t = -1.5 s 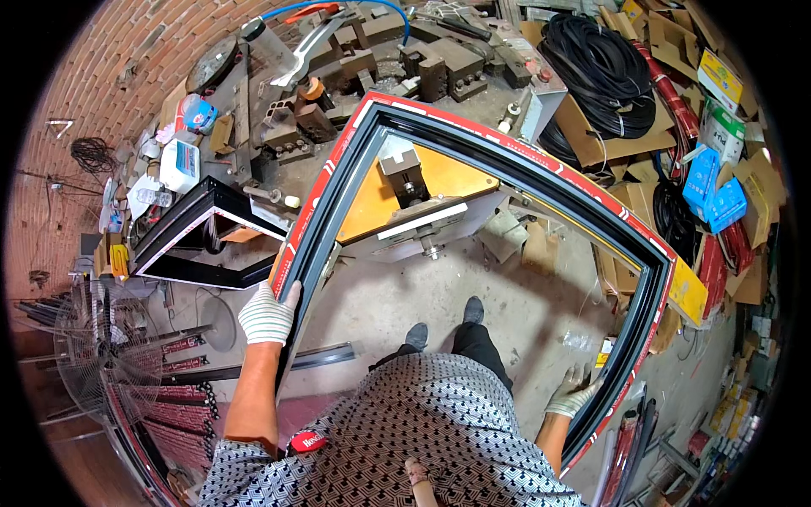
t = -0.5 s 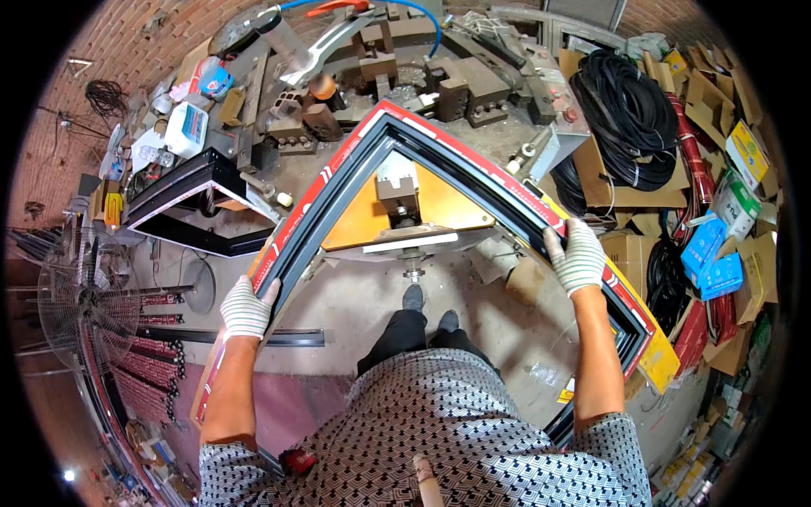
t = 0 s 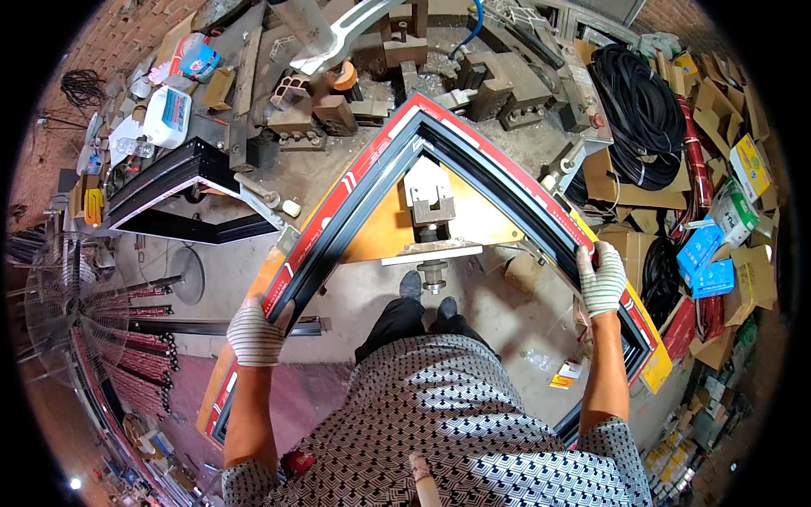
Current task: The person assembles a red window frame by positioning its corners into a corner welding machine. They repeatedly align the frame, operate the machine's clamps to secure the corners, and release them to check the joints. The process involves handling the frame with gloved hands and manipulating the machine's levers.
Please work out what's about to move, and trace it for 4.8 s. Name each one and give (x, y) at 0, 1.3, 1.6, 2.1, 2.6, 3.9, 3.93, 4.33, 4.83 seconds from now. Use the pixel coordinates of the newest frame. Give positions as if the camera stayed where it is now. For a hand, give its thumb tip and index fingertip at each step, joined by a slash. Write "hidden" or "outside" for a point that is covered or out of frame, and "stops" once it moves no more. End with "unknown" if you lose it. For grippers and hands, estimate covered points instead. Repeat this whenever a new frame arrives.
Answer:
red and dark gray window frame: (419, 115) (404, 116) (409, 115) (404, 115) (406, 114) (387, 136) (387, 137) (398, 135) (410, 124)
left hand: (290, 306)/(263, 303) (275, 307)/(251, 317) (270, 289)/(233, 285) (271, 282)/(228, 278) (274, 287)/(244, 291) (296, 275)/(269, 265) (296, 276)/(269, 267) (301, 283)/(272, 273) (308, 275)/(277, 267)
right hand: (581, 249)/(596, 246) (552, 238)/(576, 239) (543, 239)/(568, 234) (539, 234)/(563, 229) (541, 234)/(565, 230) (592, 118)/(599, 110) stops

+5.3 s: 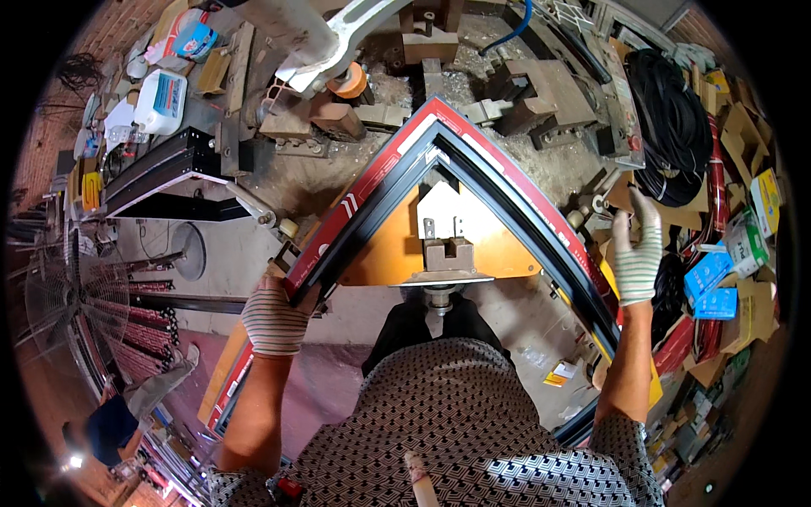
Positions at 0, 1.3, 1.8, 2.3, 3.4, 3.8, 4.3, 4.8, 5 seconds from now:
swing clamp arm with cylinder and orange pad: (314, 51) (314, 51) (314, 51) (314, 51) (338, 48) (409, 57) (448, 59) (446, 49) (444, 41)
left hand: (315, 289)/(284, 278) (312, 271)/(282, 272) (311, 271)/(283, 275) (314, 275)/(285, 266) (366, 58)/(334, 41) (426, 86)/(393, 41) (470, 87)/(436, 44) (463, 72)/(431, 31) (469, 69)/(430, 30)
right hand: (621, 213)/(634, 191) (560, 254)/(590, 250) (559, 253)/(589, 248) (560, 254)/(588, 249) (561, 262)/(589, 256) stops

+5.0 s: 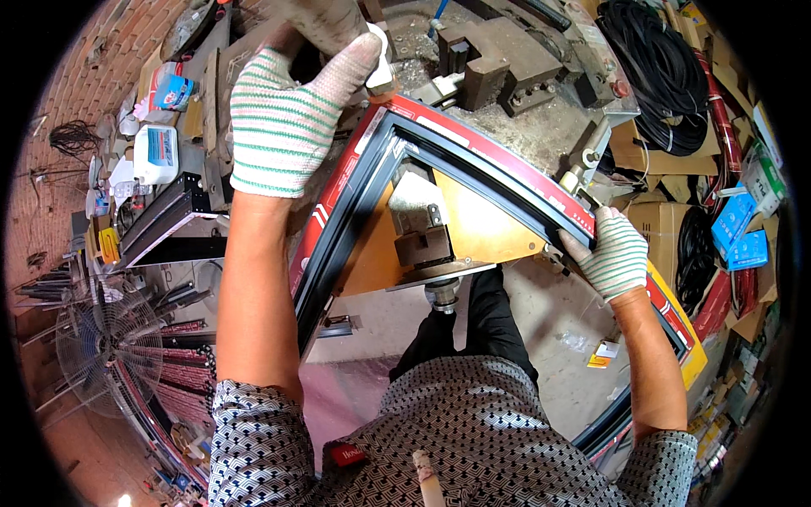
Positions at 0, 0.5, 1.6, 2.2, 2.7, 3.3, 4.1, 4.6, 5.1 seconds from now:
swing clamp arm with cylinder and orange pad: (347, 32) (357, 39) (439, 23) stops
left hand: (374, 48)/(336, 26) (362, 58)/(334, 35) (309, 132)/(283, 103) (317, 293)/(291, 287) (319, 291)/(288, 287) (317, 291)/(287, 289) (317, 287)/(286, 287) stops

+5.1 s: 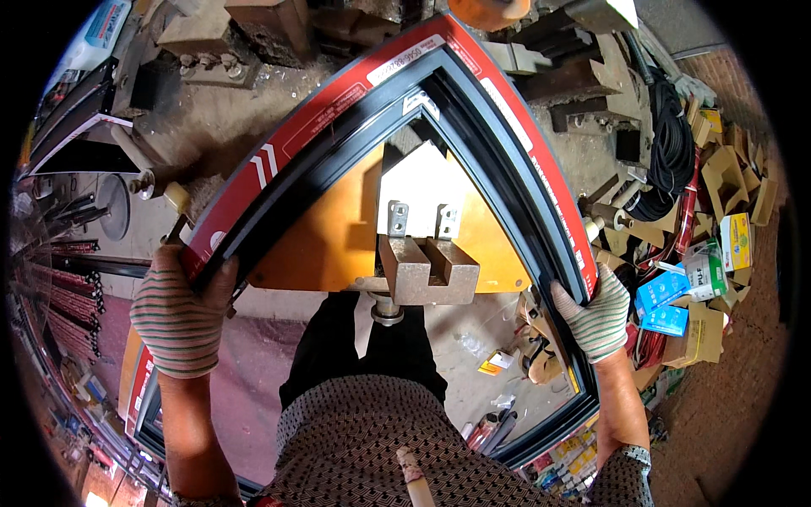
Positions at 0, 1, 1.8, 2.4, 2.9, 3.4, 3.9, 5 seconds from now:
red and dark gray window frame: (442, 49) (445, 49) (445, 52) (453, 57) (457, 55) (462, 69) (442, 52) (433, 55)
left hand: (224, 256)/(186, 258) (225, 259)/(187, 255) (231, 258)/(192, 256) (268, 250)/(221, 250) (272, 242)/(225, 230) (258, 237)/(224, 230) (223, 220)/(180, 223) (210, 211)/(162, 208)
right hand: (554, 284)/(576, 277) (555, 287)/(576, 277) (556, 287)/(576, 276) (569, 269)/(581, 249) (576, 252)/(585, 231) (572, 262)/(585, 236) (548, 276)/(566, 261) (540, 272)/(554, 255)

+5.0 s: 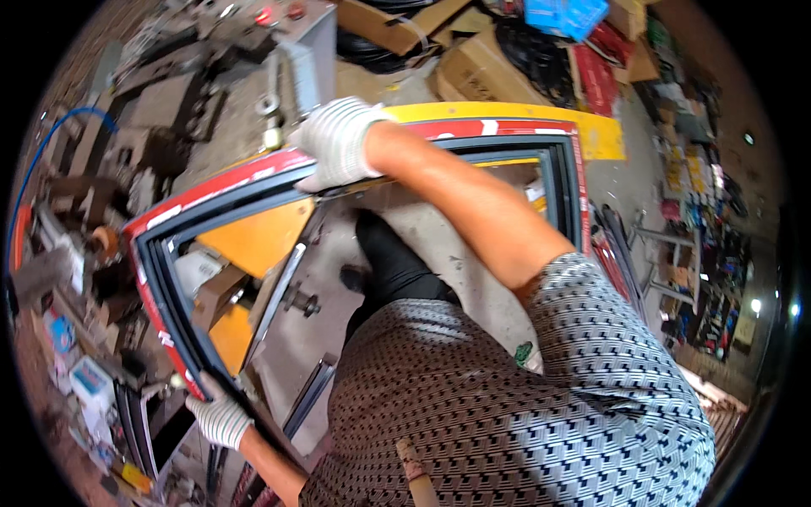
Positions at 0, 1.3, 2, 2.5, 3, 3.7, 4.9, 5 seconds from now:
red and dark gray window frame: (143, 238) (149, 227) stops
left hand: (202, 370)/(196, 394) (221, 366)/(214, 387) (223, 366)/(215, 390) stops
right hand: (311, 185)/(322, 154) (326, 169)/(337, 135) (329, 167)/(343, 128) (326, 170)/(342, 131) (336, 165)/(344, 128) (328, 171)/(342, 130) stops

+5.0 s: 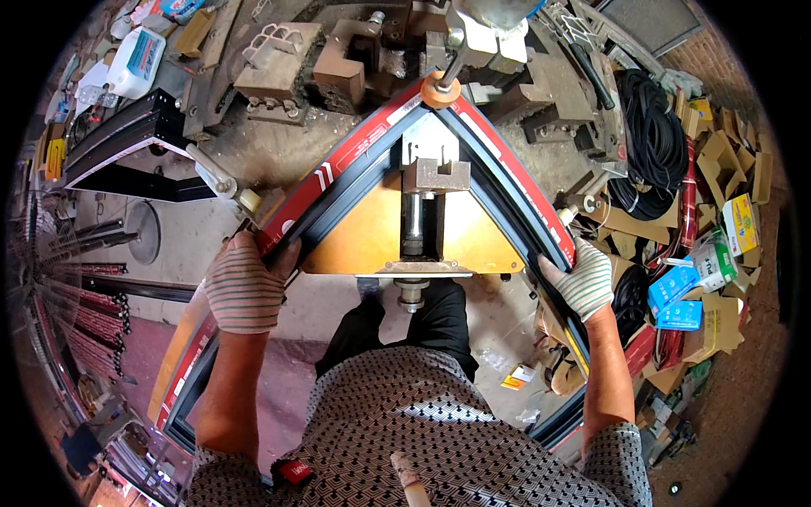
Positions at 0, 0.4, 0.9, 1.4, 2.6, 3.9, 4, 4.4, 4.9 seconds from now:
red and dark gray window frame: (431, 96) (431, 96) (431, 95) (431, 97) (414, 98) (413, 104) (424, 100) (428, 100) (432, 101)
left hand: (294, 245)/(257, 251) (293, 244)/(254, 244) (293, 243)/(257, 245) (300, 238)/(263, 243) (280, 207)/(258, 189) (232, 207)/(222, 204) (236, 233)/(230, 231) (241, 228)/(245, 240) (256, 230)/(243, 225)
right hand: (543, 259)/(564, 250) (543, 259)/(564, 250) (542, 257)/(562, 250) (544, 257)/(559, 240) (534, 257)/(553, 253) (536, 268)/(560, 262) (537, 267)/(561, 262) (540, 268)/(564, 264) (546, 248)/(559, 231)

